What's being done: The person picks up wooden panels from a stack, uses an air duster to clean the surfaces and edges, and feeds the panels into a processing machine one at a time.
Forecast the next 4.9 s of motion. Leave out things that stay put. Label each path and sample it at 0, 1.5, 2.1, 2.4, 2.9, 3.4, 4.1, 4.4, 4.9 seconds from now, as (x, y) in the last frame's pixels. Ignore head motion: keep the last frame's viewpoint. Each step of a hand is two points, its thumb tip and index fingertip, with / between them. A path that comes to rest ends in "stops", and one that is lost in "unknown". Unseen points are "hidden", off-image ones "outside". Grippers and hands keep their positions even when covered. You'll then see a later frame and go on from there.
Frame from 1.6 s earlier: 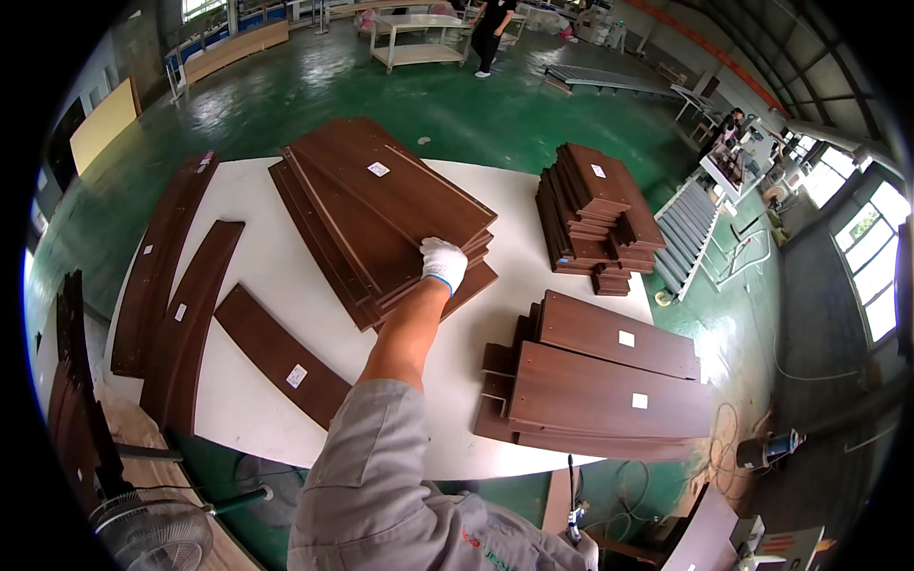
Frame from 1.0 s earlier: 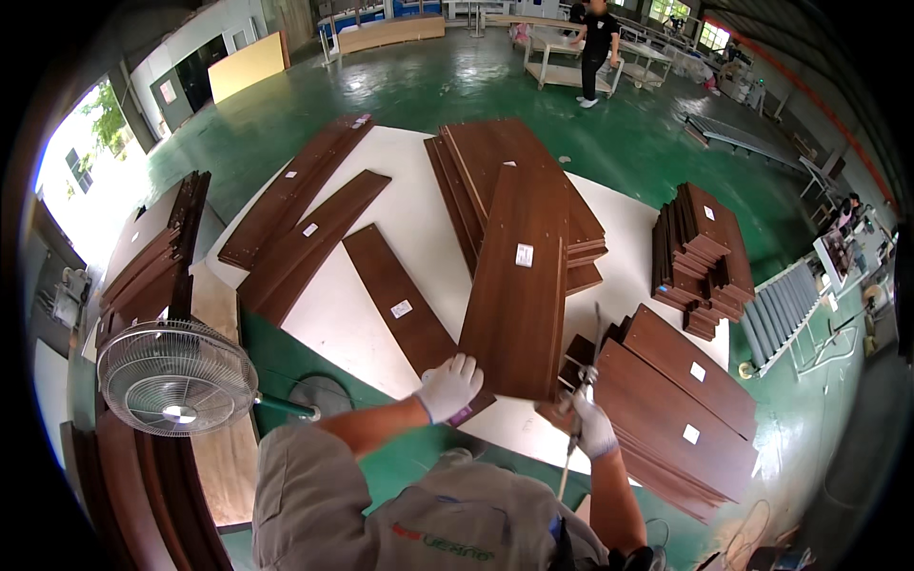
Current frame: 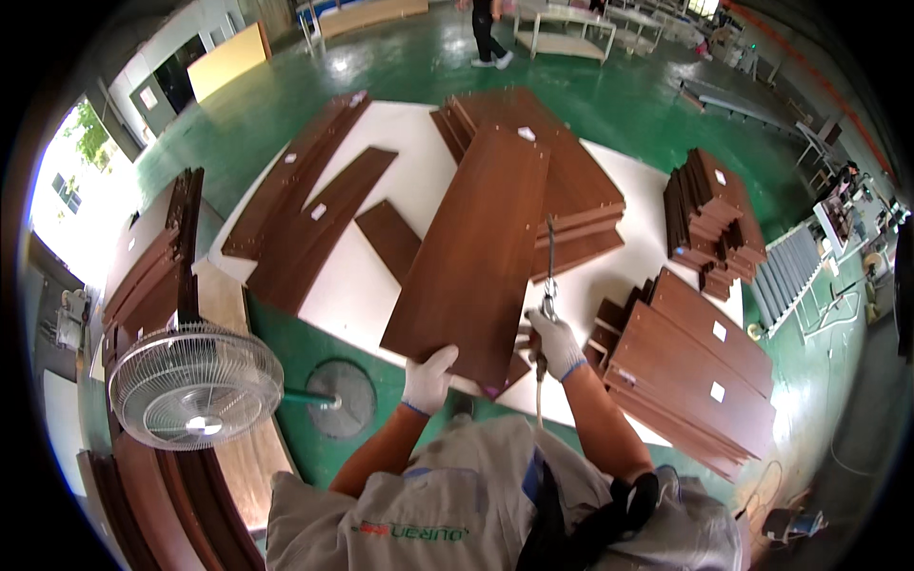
narrow brown wooden panel: (476, 250) (531, 238) (670, 412) (694, 406) (697, 378) stops
air duster gun with hose: (548, 303) (602, 365) (638, 483) (658, 452) (599, 400) (585, 361) (713, 357) stops
bunch of wide brown wooden panels: (564, 168) (564, 168) (564, 168) (564, 168) (517, 145) (529, 146) (520, 157) (524, 153) (545, 265)
left hand: (454, 360)/(458, 346) (470, 313)/(484, 289) (627, 379)/(636, 387) (571, 292)/(567, 298) (521, 228)/(499, 210) (489, 213)/(490, 221) (516, 234)/(510, 241) (526, 242)/(513, 243) (482, 263)/(500, 270)
right hand: (533, 312)/(530, 331) (566, 391)/(567, 372) (612, 471)/(615, 472) (640, 436)/(637, 441) (589, 403)/(584, 408) (576, 364)/(570, 375) (614, 291)/(634, 277) (594, 257)/(588, 263) (640, 328)/(625, 331)

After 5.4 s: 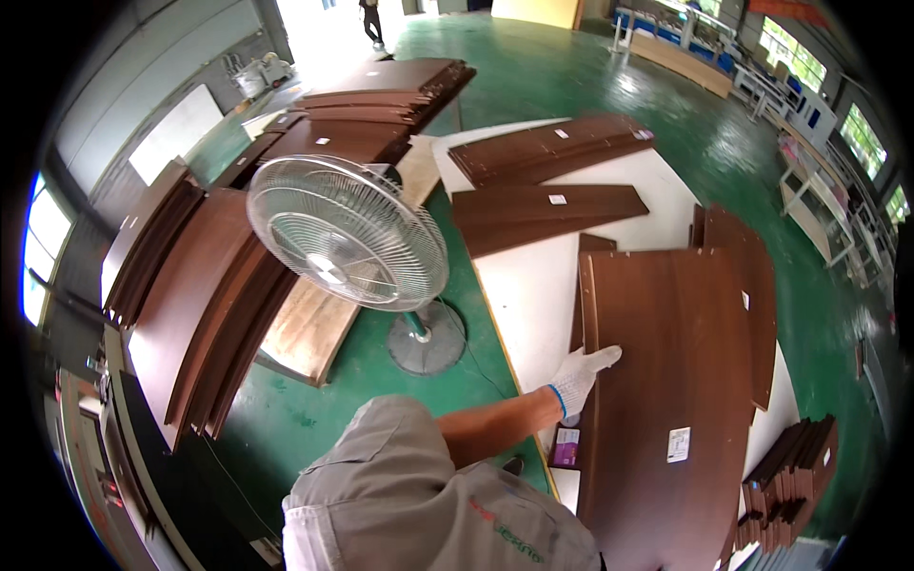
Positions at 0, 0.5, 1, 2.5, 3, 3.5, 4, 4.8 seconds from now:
bunch of wide brown wooden panels: (668, 414) (238, 253) (214, 125) (312, 120) (289, 130) hidden hidden hidden
wide brown wooden panel with label: (748, 293) (748, 293) (748, 293) (748, 293) (748, 293) (748, 293) (740, 318) (692, 445)
left hand: (618, 350)/(618, 357) (279, 200)/(310, 168) (199, 118)/(211, 107) (327, 130)/(340, 131) (349, 116)/(353, 125) (672, 104)/(661, 107) (683, 358)/(672, 359) (618, 428)/(617, 436)
right hand: (687, 521)/(683, 504) (713, 448)/(708, 405) (457, 59)/(458, 45) (350, 83)/(372, 76) (488, 161)/(527, 151) outside outside (628, 480)/(621, 479)

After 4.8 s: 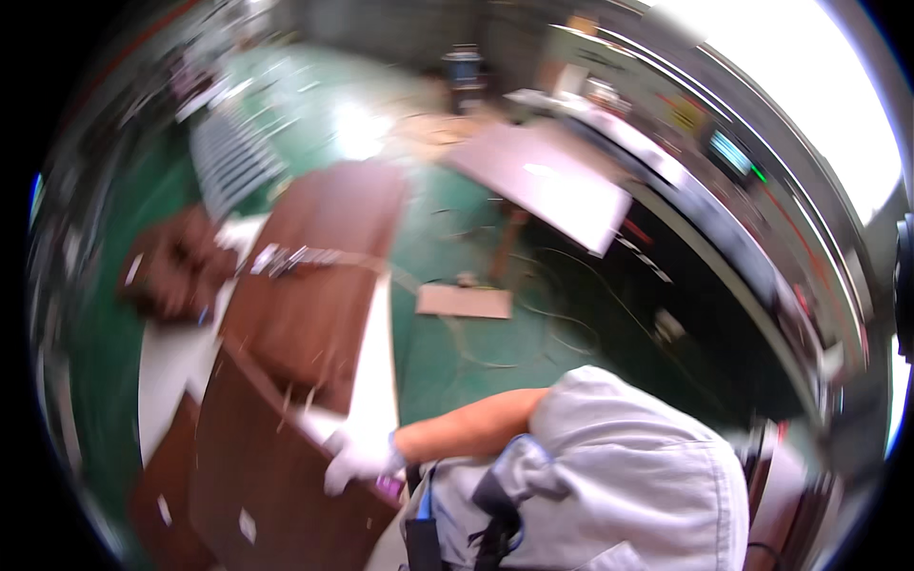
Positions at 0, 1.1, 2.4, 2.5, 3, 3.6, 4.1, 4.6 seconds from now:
wide brown wooden panel with label: (264, 485) (724, 245) (740, 245) (743, 245) (735, 241) stops
left hand: (339, 526)/(338, 509) (669, 243)/(671, 243) (703, 252)/(704, 254) (708, 254)/(709, 254) (649, 255)/(651, 256) (582, 330)/(586, 333) (539, 375)/(543, 379) (405, 297)/(383, 325)
right hand: (343, 488)/(347, 480) (734, 338)/(724, 331) (750, 298)/(756, 295) (762, 277)/(767, 276) (791, 249)/(791, 249) (700, 235)/(696, 235) (660, 253)/(654, 248) (653, 269)/(652, 271)

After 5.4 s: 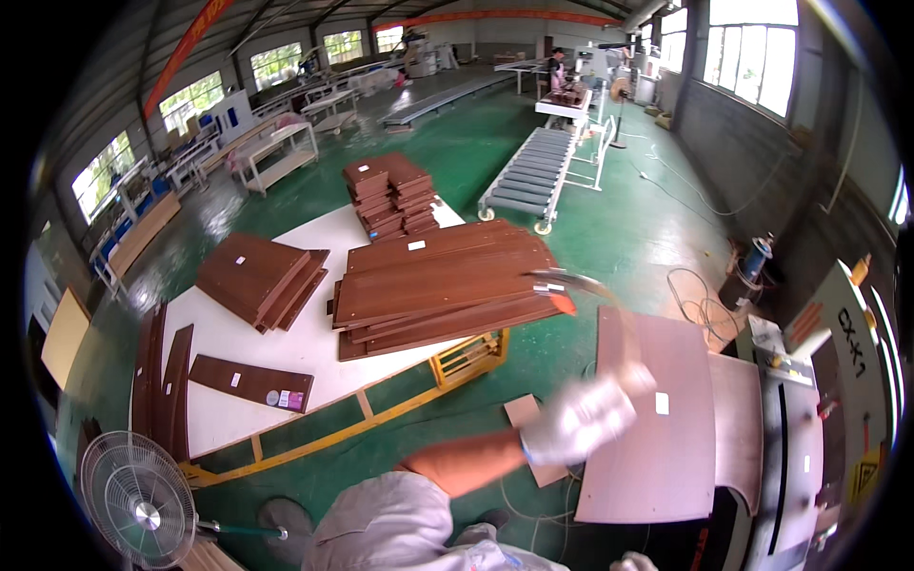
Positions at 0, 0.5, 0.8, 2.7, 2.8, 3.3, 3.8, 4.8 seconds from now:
air duster gun with hose: (554, 290) hidden hidden hidden hidden (765, 551) (763, 549) outside
wide brown wooden panel with label: (800, 464) (800, 464) (800, 464) (779, 489) (780, 493) (724, 492) (758, 485) (804, 462)
left hand: (617, 410)/(633, 381) outside outside (724, 543)/(722, 547) (724, 544)/(722, 547) (662, 492)/(659, 479) (698, 433)/(703, 414) (764, 506)/(783, 485)
right hand: (632, 566)/(631, 557) outside outside outside outside (763, 540)/(743, 549) (755, 539)/(744, 540) outside

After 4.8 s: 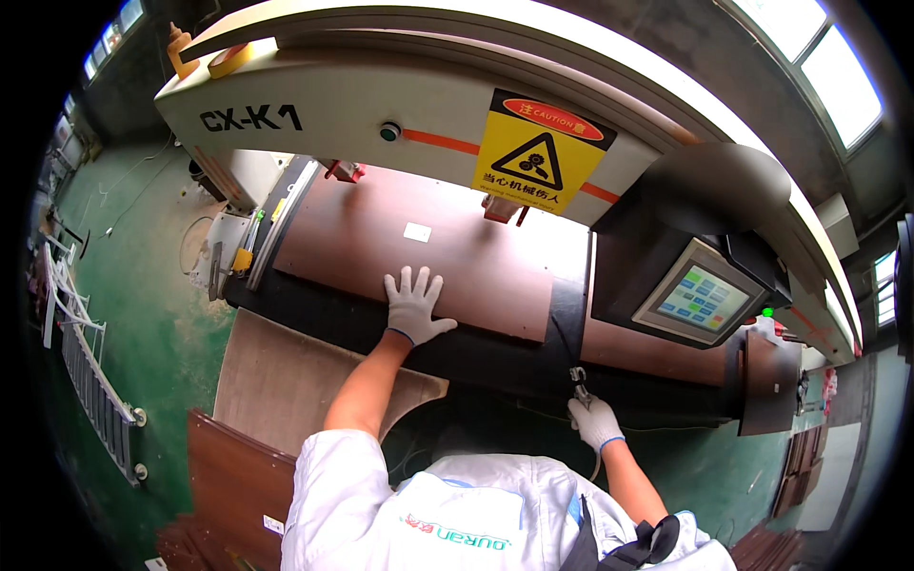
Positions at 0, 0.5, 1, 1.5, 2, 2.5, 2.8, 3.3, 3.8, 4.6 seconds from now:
air duster gun with hose: (580, 388) (572, 458) (614, 489) (619, 487) (597, 487) (613, 461) (615, 416) (622, 399) (649, 516) (698, 484)
wide brown wooden panel with label: (650, 353) (650, 353) (650, 353) (650, 353) (650, 353) (650, 353) (650, 353) (650, 353) (657, 384) (640, 405)
wide brown wooden panel with label: (414, 250) (426, 242) (424, 249) (435, 255) stops
left hand: (453, 323)/(437, 277) (445, 308)/(433, 262) (442, 285)/(418, 255) (424, 132)/(395, 113) (430, 129)/(368, 115) (446, 135)/(378, 114) (434, 142)/(388, 114) (377, 190)/(380, 169) (581, 370)/(578, 345) (575, 462)/(566, 462)
right hand: (572, 402)/(577, 410) (575, 471)/(584, 470) (605, 496)/(603, 502) (610, 498)/(606, 505) (593, 496)/(589, 501) (607, 474)/(610, 480) (612, 436)/(619, 438) (624, 419)/(623, 421) (651, 532)/(656, 533) (699, 495)/(698, 491)

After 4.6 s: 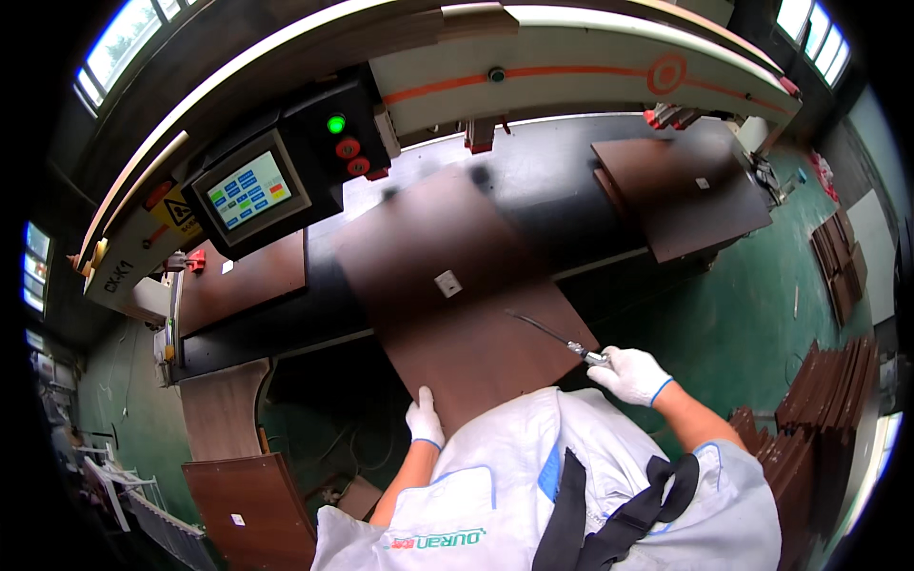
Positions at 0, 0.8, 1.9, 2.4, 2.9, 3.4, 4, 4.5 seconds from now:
air duster gun with hose: (588, 355) (615, 326) (633, 358) (567, 357) (467, 327) (376, 284) (395, 280) (388, 297)
wide brown wooden panel with label: (454, 297) (491, 227) (456, 203) stops
left hand: (423, 387)/(431, 391) (489, 303)/(465, 264) (467, 256)/(438, 229) (418, 356)/(396, 335) (355, 425)/(337, 421) (291, 448)/(293, 448) (299, 445)/(295, 453) (276, 432)/(263, 433)
right hand: (592, 372)/(606, 365) (602, 334)/(607, 332) (614, 375)/(609, 390) (569, 374)/(587, 375) (463, 338)/(487, 337) (380, 297)/(395, 303) (390, 291)/(405, 301) (388, 304)/(409, 316)

